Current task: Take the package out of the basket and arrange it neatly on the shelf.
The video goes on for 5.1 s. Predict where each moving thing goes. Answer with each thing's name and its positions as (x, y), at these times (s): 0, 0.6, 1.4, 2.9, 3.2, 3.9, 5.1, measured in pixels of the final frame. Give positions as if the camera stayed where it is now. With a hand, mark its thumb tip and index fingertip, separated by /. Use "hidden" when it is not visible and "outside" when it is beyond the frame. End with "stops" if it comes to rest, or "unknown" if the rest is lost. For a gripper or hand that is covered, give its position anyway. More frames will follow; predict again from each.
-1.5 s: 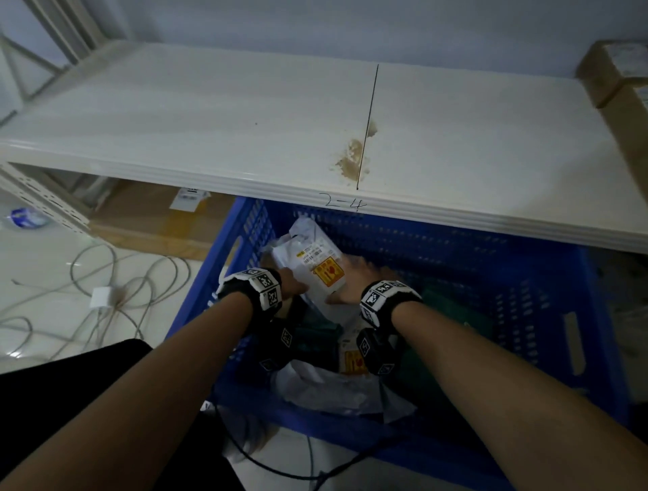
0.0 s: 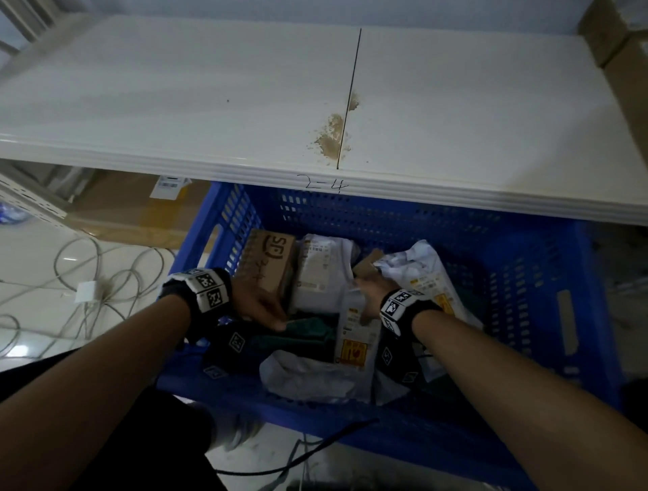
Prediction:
bulky pale grey mailer bag: (309, 379) (309, 379) (309, 379) hidden (360, 288) (584, 22) (569, 77)
narrow white mailer with yellow sticker: (356, 339) (399, 359) (424, 329) stops
dark green mailer with white label: (302, 334) (312, 326) (334, 261) (483, 441) stops
left hand: (281, 328)/(282, 320) (295, 316)/(289, 313) (315, 239)/(313, 247) unknown
right hand: (367, 322)/(360, 286) (420, 348)/(434, 328) (378, 260)/(367, 279) unknown

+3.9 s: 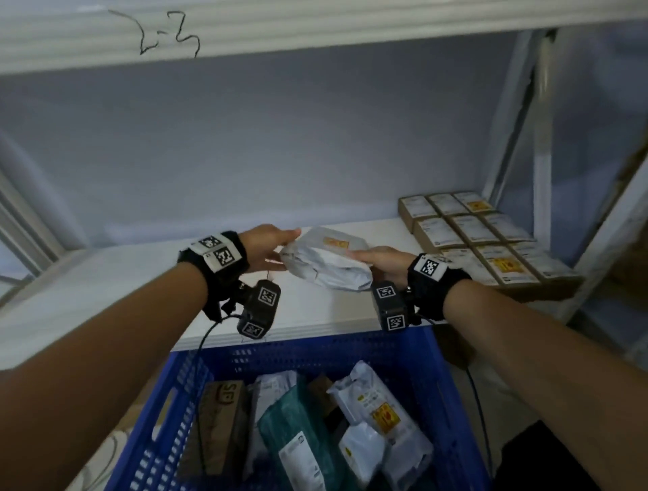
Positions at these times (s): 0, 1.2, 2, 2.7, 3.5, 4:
bulky pale grey mailer bag: (326, 258) (337, 271) (368, 268) (388, 237) (384, 219) (384, 222)
left hand: (302, 232)/(299, 247) (321, 270)/(327, 281) (377, 291)/(366, 289) (383, 260)/(372, 256) (386, 241)/(375, 243) (383, 248)/(376, 249)
right hand: (344, 255)/(344, 263) (378, 269)/(371, 243) (381, 277)/(390, 270) (387, 260)/(393, 246) (393, 237)/(392, 227) (390, 239)/(392, 229)

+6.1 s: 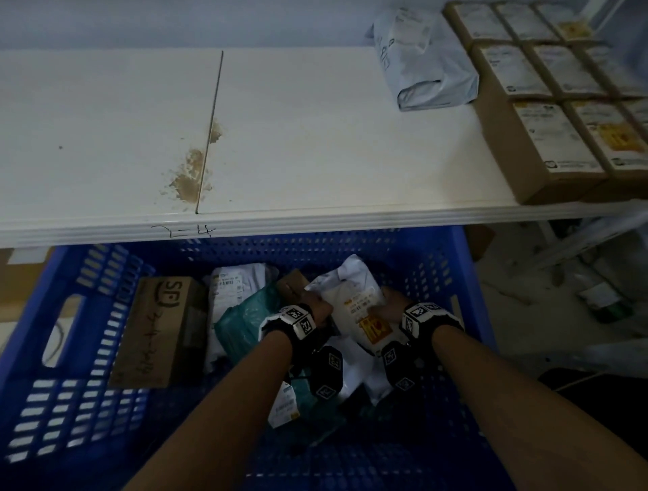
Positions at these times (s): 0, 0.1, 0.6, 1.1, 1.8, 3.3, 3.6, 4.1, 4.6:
large pale mailer with yellow sticker: (358, 306) (357, 304) (338, 320) (333, 224) (396, 143) (445, 142) (444, 137) (442, 136) (451, 142)
left hand: (328, 308)/(330, 310) (332, 303)/(330, 299) (303, 325)/(306, 300) (317, 217)/(302, 200) (391, 142)/(365, 152) (471, 207)/(436, 165) (468, 194)/(435, 155) (457, 191)/(435, 139) (310, 251)/(326, 251)
right hand: (366, 308)/(375, 293) (364, 303)/(372, 287) (352, 322)/(350, 284) (358, 198)/(352, 187) (435, 141)/(439, 137) (478, 167)/(479, 153) (477, 161)/(473, 147) (480, 158)/(476, 148) (480, 152)/(479, 146)

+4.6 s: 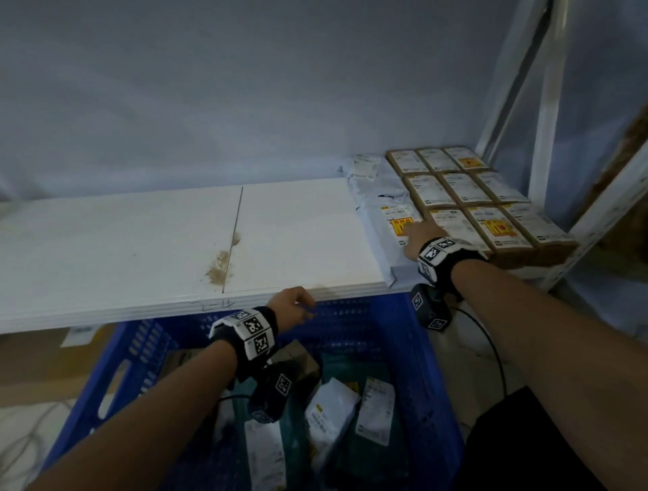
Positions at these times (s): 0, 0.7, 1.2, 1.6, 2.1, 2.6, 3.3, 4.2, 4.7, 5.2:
crumpled pale mailer with white label: (243, 360) (243, 360) (245, 355) (246, 360) (251, 361) (232, 359) (221, 309) (255, 331) (232, 344) (218, 307)
right hand: (408, 242)/(410, 238) (291, 337)/(295, 341) (259, 359)/(264, 346) (256, 363)/(268, 356) (258, 368)/(274, 354) (246, 385)/(255, 362) (221, 309)/(241, 276) (269, 320)/(250, 290) (267, 311)/(278, 270) (257, 280)/(285, 268)

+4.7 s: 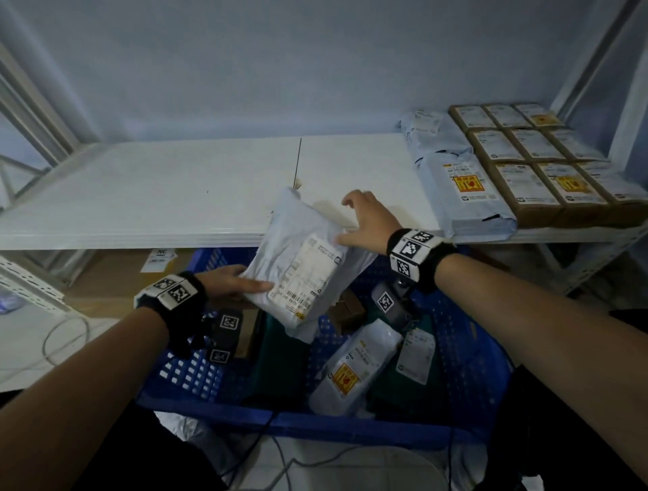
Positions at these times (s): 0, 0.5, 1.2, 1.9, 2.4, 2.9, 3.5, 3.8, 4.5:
crumpled pale mailer with white label: (304, 265) (292, 233) (333, 220) (366, 156) (367, 155) (373, 140) (376, 130) (377, 129) (378, 146)
left hand: (275, 294)/(275, 286) (267, 264)/(272, 260) (296, 185)/(301, 195) (362, 176)/(343, 173) (353, 179)/(343, 178) (364, 164)/(357, 169) (369, 144)/(361, 151) (361, 160)/(355, 157) (335, 243)/(339, 248)
right hand: (335, 241)/(345, 207) (329, 210)/(350, 207) (368, 166)/(373, 170) (385, 156)/(374, 182) (390, 179)/(398, 155) (400, 146)/(400, 148) (401, 135)/(403, 133) (406, 129)/(408, 121) (364, 202)/(362, 207)

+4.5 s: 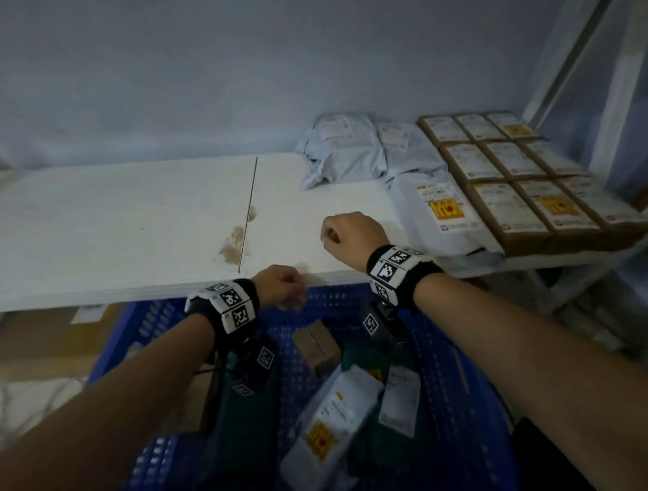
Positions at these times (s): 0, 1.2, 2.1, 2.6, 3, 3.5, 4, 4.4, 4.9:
flat white mailer with white label: (316, 400) (316, 400) hidden hidden hidden (298, 444) (211, 440) (244, 364) (334, 246)
narrow white mailer with yellow sticker: (332, 427) (294, 426) (264, 411) (263, 406) (261, 400) outside stops
left hand: (297, 288)/(302, 296) (293, 418)/(290, 399) (273, 408)/(261, 398) unknown
right hand: (329, 240)/(326, 245) (313, 366)/(315, 360) unknown

